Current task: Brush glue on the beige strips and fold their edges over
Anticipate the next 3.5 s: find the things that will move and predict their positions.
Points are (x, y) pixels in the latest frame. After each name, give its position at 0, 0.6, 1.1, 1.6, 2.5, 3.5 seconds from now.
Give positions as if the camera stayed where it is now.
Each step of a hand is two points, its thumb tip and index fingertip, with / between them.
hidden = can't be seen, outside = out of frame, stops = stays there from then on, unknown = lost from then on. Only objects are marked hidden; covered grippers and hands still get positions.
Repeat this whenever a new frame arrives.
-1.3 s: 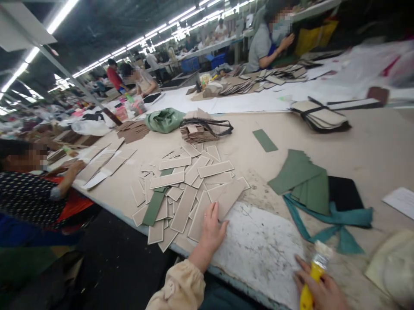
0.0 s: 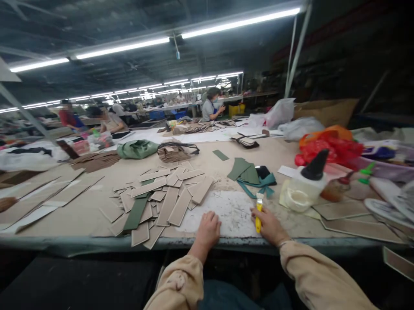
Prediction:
yellow glue brush: (259, 214) (258, 214) (259, 213) (261, 215) (263, 215) (321, 201)
green strip with pale backing: (238, 169) (238, 169) (238, 169) (240, 168) (242, 172) (242, 218)
left hand: (219, 223)/(221, 220) (218, 221)/(220, 218) (235, 195)/(230, 187) (238, 180)/(235, 177) (238, 181)/(234, 175) (222, 225)/(231, 220)
right hand: (255, 218)/(250, 215) (256, 218)/(251, 216) (254, 216)/(250, 213) (254, 219)/(251, 214) (257, 218)/(256, 217) (312, 196)/(312, 198)

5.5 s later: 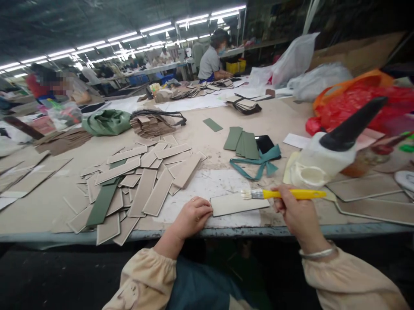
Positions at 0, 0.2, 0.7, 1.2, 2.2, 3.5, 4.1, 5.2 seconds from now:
yellow glue brush: (283, 195) (257, 199) (238, 201) (259, 196) (241, 201) (301, 193) (257, 197) (277, 190)
left hand: (211, 213)/(215, 213) (212, 216)/(216, 216) (212, 216)/(216, 217) (213, 215)/(216, 219) (212, 215)/(215, 217) (213, 215)/(215, 218) (213, 215)/(216, 218) (190, 182)/(185, 174)
right hand: (280, 186)/(272, 191) (251, 192)/(249, 197) (231, 197)/(231, 200) (255, 190)/(254, 194) (235, 197)/(236, 201) (289, 187)/(288, 192) (250, 193)/(249, 195) (272, 187)/(267, 185)

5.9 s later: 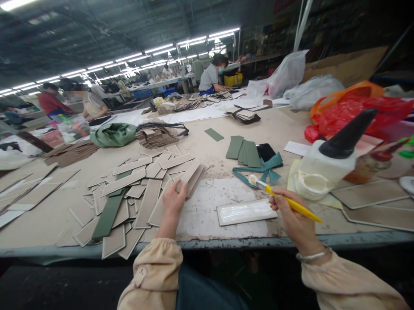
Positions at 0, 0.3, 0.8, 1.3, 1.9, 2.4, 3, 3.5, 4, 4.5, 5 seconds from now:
yellow glue brush: (285, 198) (290, 195) (296, 196) (292, 200) (289, 201) (287, 200) (285, 201) (284, 200) (284, 201) (282, 200) (280, 199)
beige strip with white edges: (189, 178) (222, 187) (246, 203) (248, 208) stops
left hand: (184, 184)/(181, 180) (208, 205)/(206, 191) (217, 216)/(217, 202) (218, 224)/(223, 224) (219, 225)/(223, 226) (220, 226)/(222, 228) stops
right hand: (277, 198)/(274, 192) (281, 195)/(276, 188) (277, 196)/(283, 195) (274, 200)/(280, 198) (273, 203)/(278, 200) (273, 204)/(276, 202) (273, 203)/(276, 203) (273, 204)/(275, 202) stops

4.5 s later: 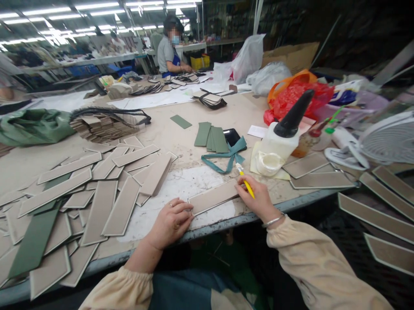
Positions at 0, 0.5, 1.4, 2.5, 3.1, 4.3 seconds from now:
yellow glue brush: (245, 181) (244, 181) (217, 207) (232, 195) (249, 179) (244, 185)
left hand: (191, 217)/(191, 222) (191, 217)/(192, 221) (191, 217)/(193, 220) (197, 207)/(196, 201) (200, 200)/(195, 202) (177, 200)/(175, 204)
right hand: (239, 186)/(238, 185) (238, 186)/(237, 185) (212, 218)/(212, 210) (224, 206)/(227, 198) (238, 188)/(241, 183) (229, 190)/(238, 184)

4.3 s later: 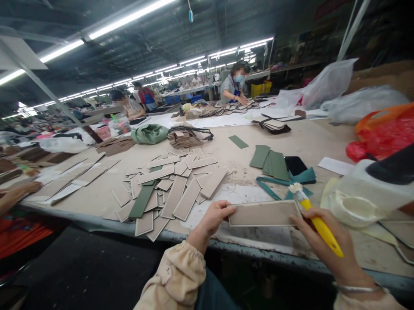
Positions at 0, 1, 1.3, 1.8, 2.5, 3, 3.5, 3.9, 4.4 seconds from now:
yellow glue brush: (316, 220) (314, 222) (316, 222) (324, 225) (338, 224) (357, 227) (382, 235) (321, 229) (284, 224)
beige strip with white edges: (263, 214) (162, 169) stops
green strip with pale backing: (272, 164) (272, 164) (272, 164) (272, 164) (276, 162) (278, 160) (264, 213) (263, 221) (260, 227)
left hand: (238, 208)/(232, 212) (206, 188)/(198, 179) (214, 192)/(210, 184) (211, 185)/(207, 180) (278, 178)/(279, 173) (283, 168)/(282, 169) (246, 212)/(240, 211) (237, 228)/(240, 223) (235, 233)/(240, 235)
right hand: (294, 219)/(306, 216) (295, 221)/(302, 223) (301, 224)/(306, 226) (305, 224)/(311, 224) (320, 223)/(325, 225) (336, 225)/(339, 223) (379, 232)/(352, 220) (311, 220)/(301, 220) (276, 217)/(270, 221)

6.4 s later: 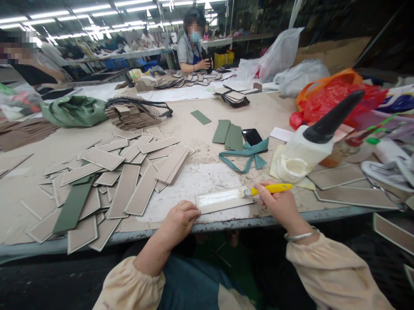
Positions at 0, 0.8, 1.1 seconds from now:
yellow glue brush: (265, 189) (225, 201) (229, 201)
right hand: (257, 185)/(256, 191) (217, 198)/(217, 203) (222, 197)/(222, 202)

